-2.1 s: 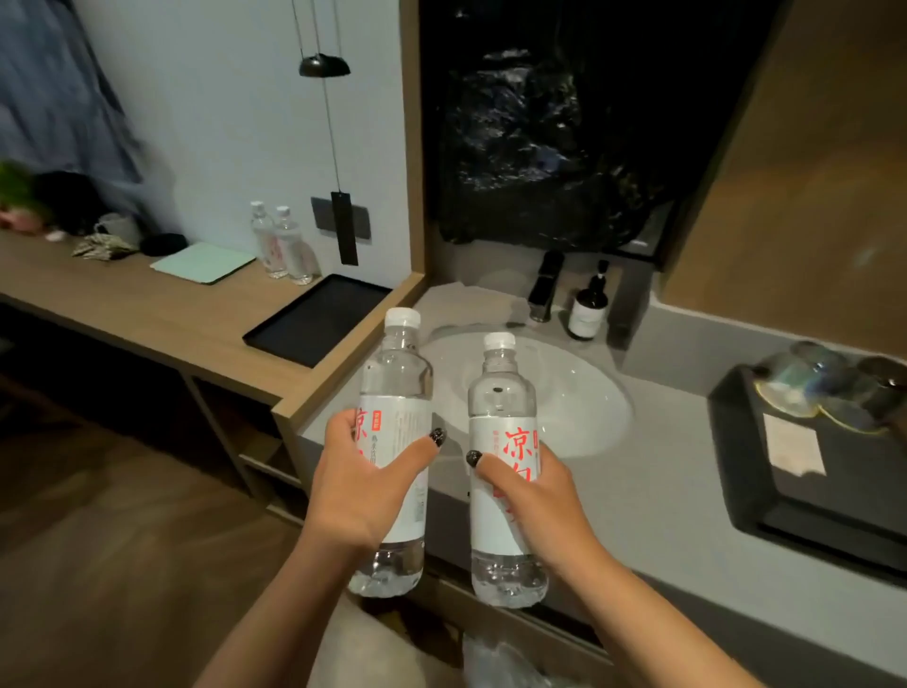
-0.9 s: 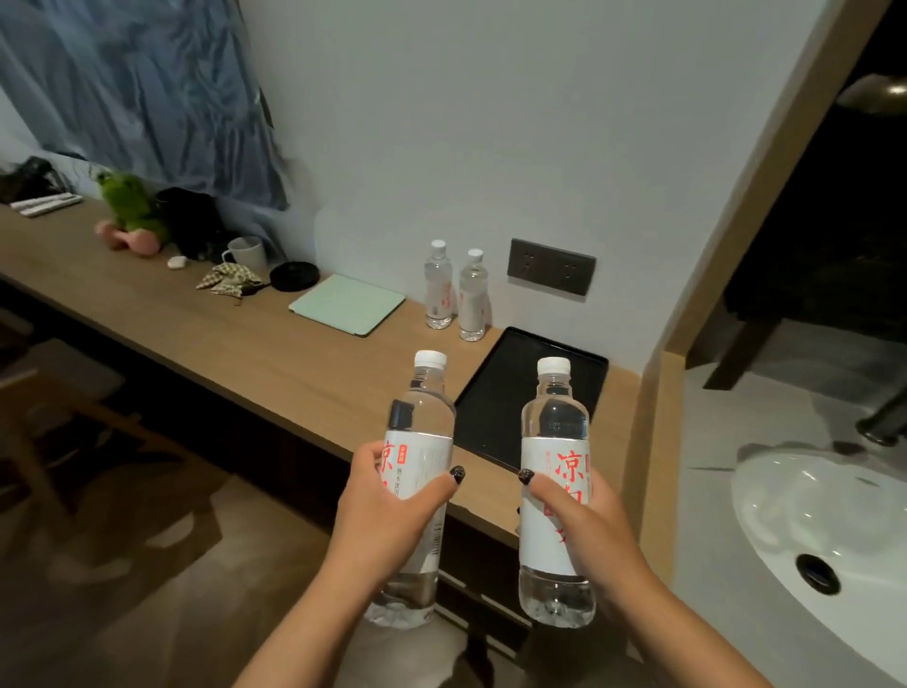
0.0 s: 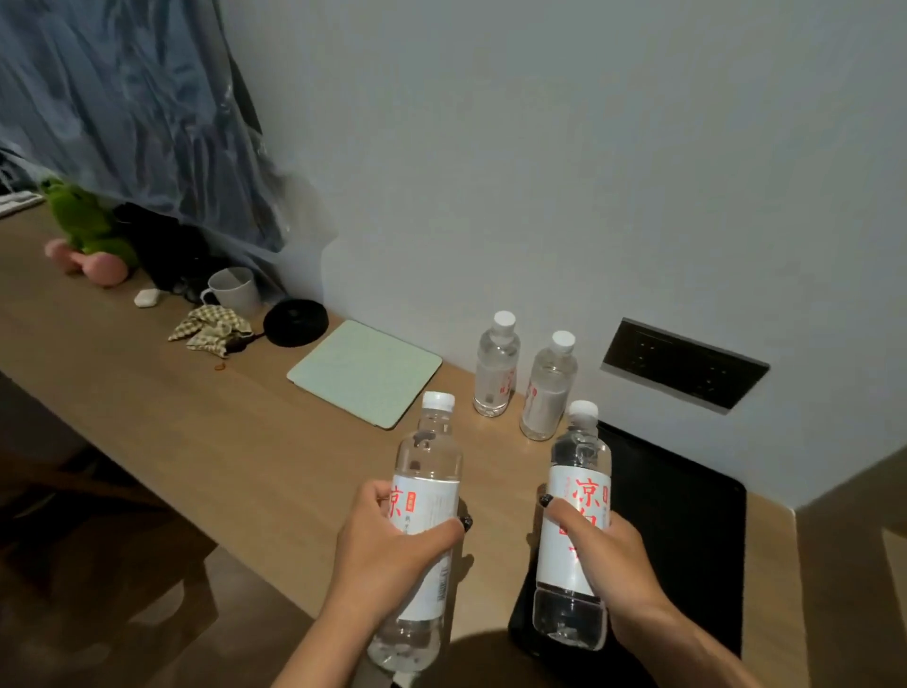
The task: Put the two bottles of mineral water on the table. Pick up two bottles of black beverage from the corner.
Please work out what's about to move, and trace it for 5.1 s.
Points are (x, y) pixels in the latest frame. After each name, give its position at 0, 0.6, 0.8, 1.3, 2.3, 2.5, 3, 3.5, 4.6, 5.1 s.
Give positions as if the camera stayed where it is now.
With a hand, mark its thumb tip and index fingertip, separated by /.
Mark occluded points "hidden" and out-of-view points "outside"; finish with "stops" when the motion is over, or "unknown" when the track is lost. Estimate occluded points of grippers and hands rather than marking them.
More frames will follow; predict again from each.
clear water bottle with white label: (422, 533) (446, 415) (461, 408) (481, 400) (468, 402) (468, 402) (468, 402) hidden hidden hidden
clear water bottle with white label: (575, 528) (521, 459) (522, 437) (535, 421) (521, 427) (521, 427) (521, 427) hidden hidden hidden
left hand: (462, 529)/(411, 499) (467, 441)/(451, 396) (477, 435)/(468, 398) (490, 417)/(486, 382) (495, 354)/(504, 311) (529, 382)/(556, 340) outside unknown
right hand: (537, 513)/(551, 517) (489, 471)/(509, 451) (494, 447)/(515, 424) (494, 418)/(539, 417) (550, 449)/(613, 444) (580, 486)/(659, 481) outside unknown

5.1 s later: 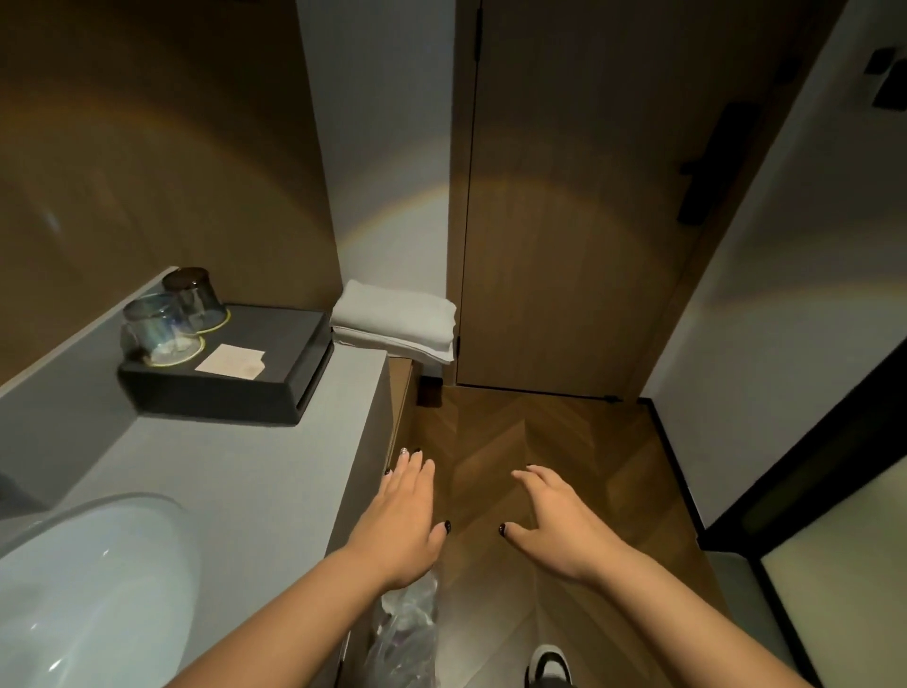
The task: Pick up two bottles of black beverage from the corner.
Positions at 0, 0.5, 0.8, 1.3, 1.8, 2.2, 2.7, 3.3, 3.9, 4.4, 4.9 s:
black beverage bottle: hidden hidden (349, 393) (349, 393) (349, 393) (349, 393) (349, 393) (346, 393) (360, 394) (370, 378) (371, 345)
black beverage bottle: hidden (370, 374) (370, 374) (370, 374) (370, 374) (370, 374) (370, 374) (370, 374) (373, 373) (380, 353) (381, 322)
left hand: (447, 510)/(431, 446) (454, 370)/(424, 333) (423, 332)/(394, 308) (376, 292)/(351, 282) (359, 306)/(345, 309) (383, 313)/(363, 326) (371, 358)/(365, 362) (336, 369)/(342, 363) (367, 368)/(359, 363) (377, 348)/(367, 345) (381, 315)/(369, 309)
right hand: (500, 517)/(512, 459) (527, 362)/(523, 333) (502, 324)/(496, 305) (441, 265)/(435, 255) (393, 267)/(382, 265) (384, 291)/(374, 294) (371, 323)/(368, 337) (364, 341)/(365, 356) (376, 354)/(368, 355) (387, 333)/(375, 335) (392, 300)/(380, 300)

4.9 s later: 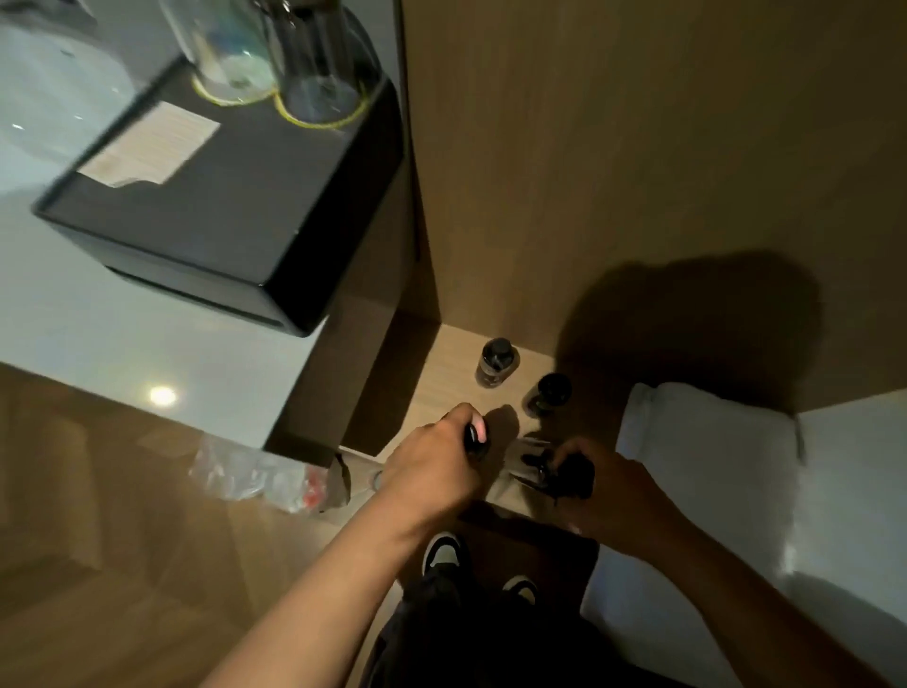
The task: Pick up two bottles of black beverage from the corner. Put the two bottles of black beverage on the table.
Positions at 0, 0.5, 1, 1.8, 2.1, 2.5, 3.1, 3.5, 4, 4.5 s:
black beverage bottle: (472, 440) (463, 504) (385, 563) outside outside outside outside outside outside outside
black beverage bottle: (548, 470) (544, 501) (467, 530) (59, 541) outside outside outside outside outside outside
left hand: (468, 459)/(489, 431) (489, 533)/(483, 496) (386, 606)/(393, 576) outside outside outside outside outside outside outside
right hand: (557, 502)/(549, 467) (590, 532)/(556, 512) (488, 581)/(453, 556) outside outside outside outside outside outside outside

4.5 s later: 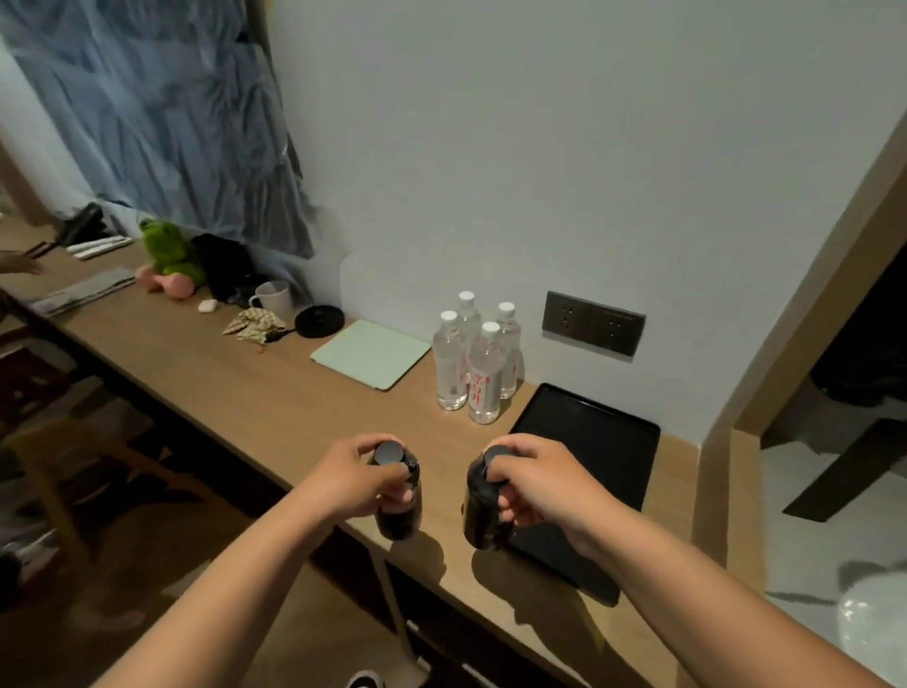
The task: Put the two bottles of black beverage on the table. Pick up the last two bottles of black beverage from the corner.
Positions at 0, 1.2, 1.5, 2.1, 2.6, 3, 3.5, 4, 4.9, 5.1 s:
black beverage bottle: (395, 494) (425, 389) (421, 380) (418, 383) (418, 383) (418, 383) hidden hidden hidden hidden
black beverage bottle: (489, 499) (455, 405) (457, 400) (463, 402) (463, 402) (463, 402) hidden hidden hidden hidden
left hand: (410, 470)/(414, 446) (428, 371)/(433, 369) (424, 358)/(432, 354) (434, 321)/(444, 297) (506, 397)/(528, 368) (602, 530)/(634, 509) outside unknown
right hand: (488, 469)/(471, 454) (447, 368)/(445, 367) (453, 365)/(447, 361) (465, 363)/(482, 366) (533, 438)/(584, 419) (663, 614)/(779, 616) unknown

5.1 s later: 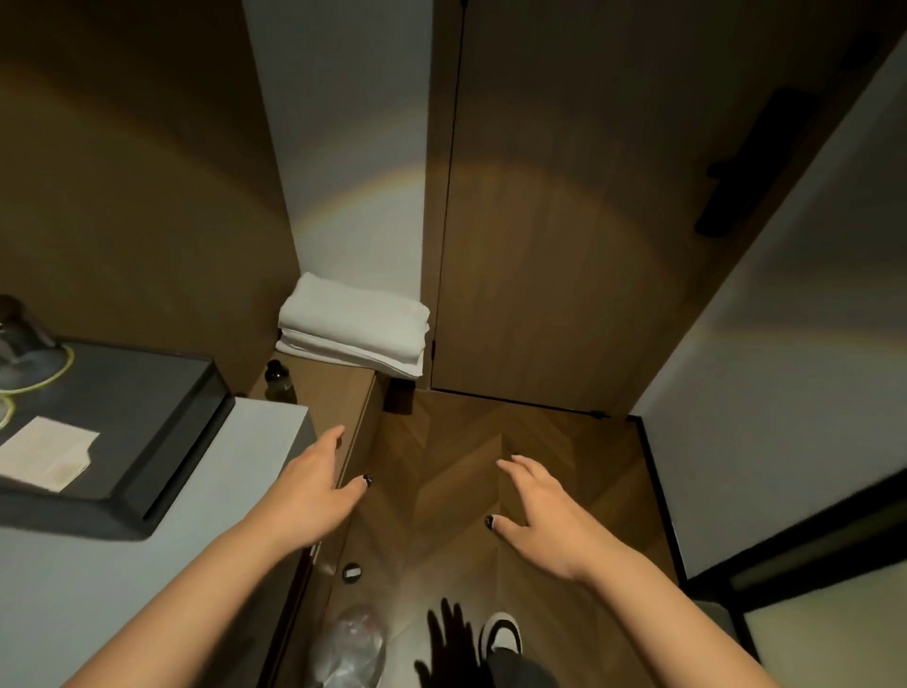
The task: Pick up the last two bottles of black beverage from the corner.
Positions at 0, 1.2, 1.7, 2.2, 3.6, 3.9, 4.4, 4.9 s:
black beverage bottle: hidden (247, 410) (247, 410) (248, 407) (340, 368) (349, 360) (336, 336) (338, 268)
black beverage bottle: (279, 383) (279, 383) (279, 383) (279, 383) (279, 383) (278, 381) (288, 352) (305, 275)

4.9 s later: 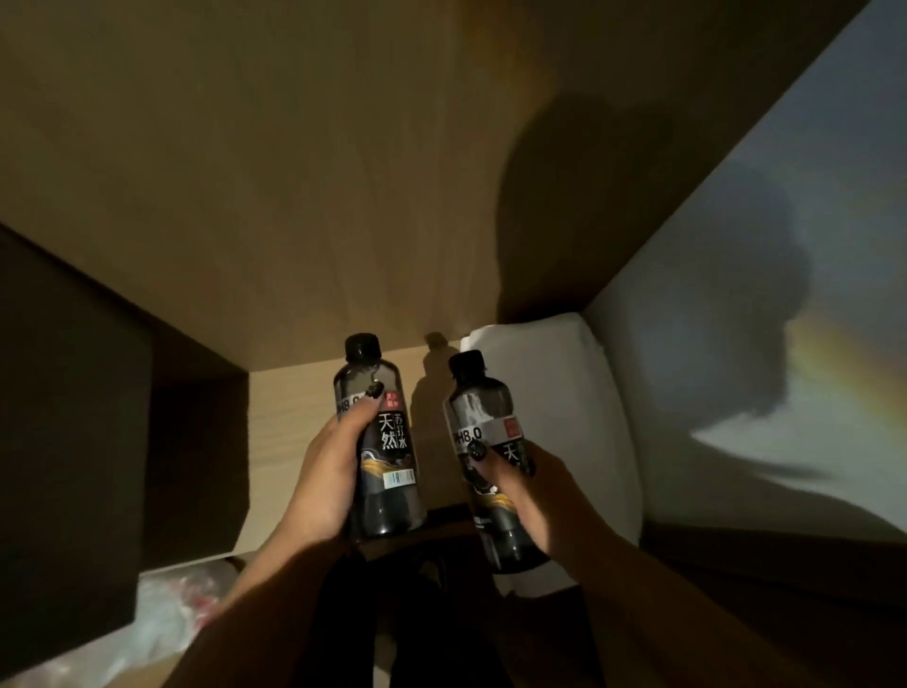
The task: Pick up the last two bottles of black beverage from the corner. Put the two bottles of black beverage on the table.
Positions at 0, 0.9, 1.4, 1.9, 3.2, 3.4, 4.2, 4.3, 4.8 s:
black beverage bottle: (493, 461) (67, 620) outside hidden hidden hidden hidden hidden hidden
black beverage bottle: (378, 437) outside hidden hidden hidden hidden hidden hidden hidden
left hand: (386, 401)/(405, 404) outside unknown
right hand: (455, 456)/(452, 451) outside unknown

